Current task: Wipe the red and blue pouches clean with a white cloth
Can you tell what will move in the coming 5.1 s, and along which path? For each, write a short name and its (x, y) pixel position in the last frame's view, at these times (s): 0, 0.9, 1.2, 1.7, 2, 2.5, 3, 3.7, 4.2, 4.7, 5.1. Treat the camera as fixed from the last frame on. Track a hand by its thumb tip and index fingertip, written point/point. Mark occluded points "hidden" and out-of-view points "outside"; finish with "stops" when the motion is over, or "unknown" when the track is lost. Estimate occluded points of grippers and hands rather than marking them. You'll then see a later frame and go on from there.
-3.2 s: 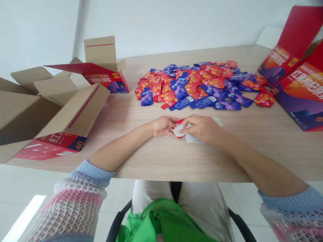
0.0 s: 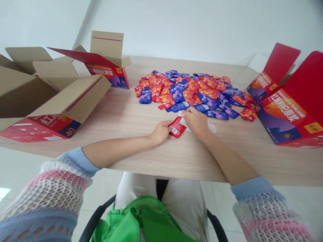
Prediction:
white cloth: (192, 126) (184, 132) (192, 128) (192, 128) (192, 129) (191, 129) (200, 133) (189, 123) (217, 132) (197, 121) (188, 123)
red pouch: (177, 127) (168, 114) (145, 111) (112, 107) (113, 103) stops
blue pouch: (145, 97) (145, 97) (145, 97) (145, 97) (145, 97) (145, 94) (157, 106) (177, 128) (182, 126) (178, 124) (171, 121)
left hand: (174, 131)/(180, 125) (164, 123)/(171, 116) (154, 118)/(156, 100) (126, 107)/(125, 104) (128, 109)/(122, 104) (146, 98)/(138, 92) unknown
right hand: (183, 115)/(181, 115) (179, 125)/(176, 125) (188, 120)/(186, 118) (188, 121)/(185, 118) (188, 121)/(185, 119) (187, 122)/(185, 119) (192, 122)/(192, 119) (191, 115)/(192, 111) (196, 121)/(192, 118) (200, 114)/(198, 110) (184, 119)/(178, 115)

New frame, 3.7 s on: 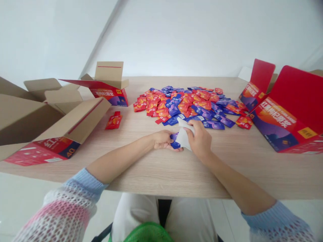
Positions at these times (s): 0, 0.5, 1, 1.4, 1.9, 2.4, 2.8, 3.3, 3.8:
white cloth: (185, 136) (215, 142) (194, 133) (186, 135) (191, 137) (177, 147) (201, 134) (182, 143) (192, 136)
blue pouch: (175, 141) (179, 138) (176, 136) (169, 134) (170, 135) (167, 133) (172, 133) (170, 138) (173, 133)
left hand: (174, 145)/(182, 138) (174, 136)/(182, 138) (170, 134)/(178, 134) (168, 133)/(173, 131) (167, 136)/(174, 133) (168, 138)/(174, 132) (169, 137)/(174, 133) (169, 139)/(176, 134) (169, 129)/(174, 131)
right hand: (186, 127)/(187, 124) (193, 132)/(189, 129) (196, 125)/(193, 122) (181, 131)/(175, 127) (189, 133)/(177, 133) (173, 141)/(168, 138) (196, 126)/(193, 124) (179, 137)/(170, 135) (192, 128)/(187, 123)

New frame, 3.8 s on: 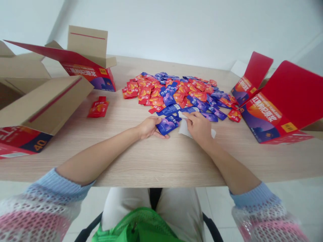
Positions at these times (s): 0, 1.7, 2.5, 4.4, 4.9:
white cloth: (188, 128) (201, 131) (172, 139) (183, 136) (181, 140)
blue pouch: (168, 124) (167, 128) hidden (174, 142) (164, 135)
right hand: (188, 120)/(183, 114) (183, 121)/(176, 119) (167, 132)/(161, 127) (175, 133)/(170, 132) (176, 130)/(168, 127)

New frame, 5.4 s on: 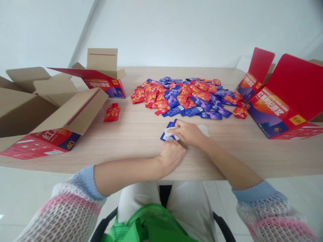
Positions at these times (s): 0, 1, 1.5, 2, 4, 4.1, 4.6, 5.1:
white cloth: (186, 133) (189, 131) (192, 128) (194, 131) (197, 129) stops
blue pouch: (171, 134) (175, 134) (175, 132) (175, 132) (117, 109) (121, 111) stops
right hand: (174, 133)/(169, 132) (178, 128)/(175, 125) (187, 120)/(188, 117) (186, 124)/(184, 121) (192, 123)/(191, 121) stops

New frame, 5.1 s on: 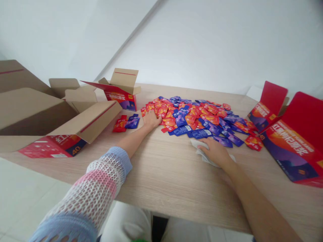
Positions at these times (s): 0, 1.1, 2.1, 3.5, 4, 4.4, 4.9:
white cloth: (205, 153) (205, 154) (201, 147) (200, 150) (194, 153) (198, 154) (213, 149)
right hand: (199, 145)/(198, 142) (200, 145)/(198, 142) (197, 140)/(197, 137) (187, 148)/(184, 145) (190, 158)/(178, 160) (196, 156)/(185, 158) (196, 146)/(188, 144)

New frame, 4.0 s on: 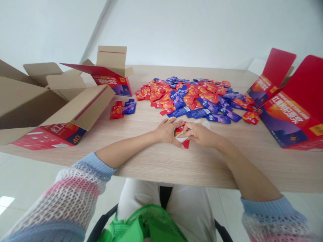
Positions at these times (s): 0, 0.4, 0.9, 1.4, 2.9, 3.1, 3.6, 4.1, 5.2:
white cloth: (193, 132) (196, 132) (210, 127) (194, 131) (206, 123) (194, 132) (217, 127) (195, 136) (213, 128)
right hand: (188, 137)/(178, 139) (194, 134)/(185, 136) (195, 125)/(186, 124) (181, 137)/(174, 138) (202, 123)/(189, 123) (195, 131)/(181, 134) (198, 124)/(190, 123) (189, 139)/(182, 140) (194, 125)/(190, 123)

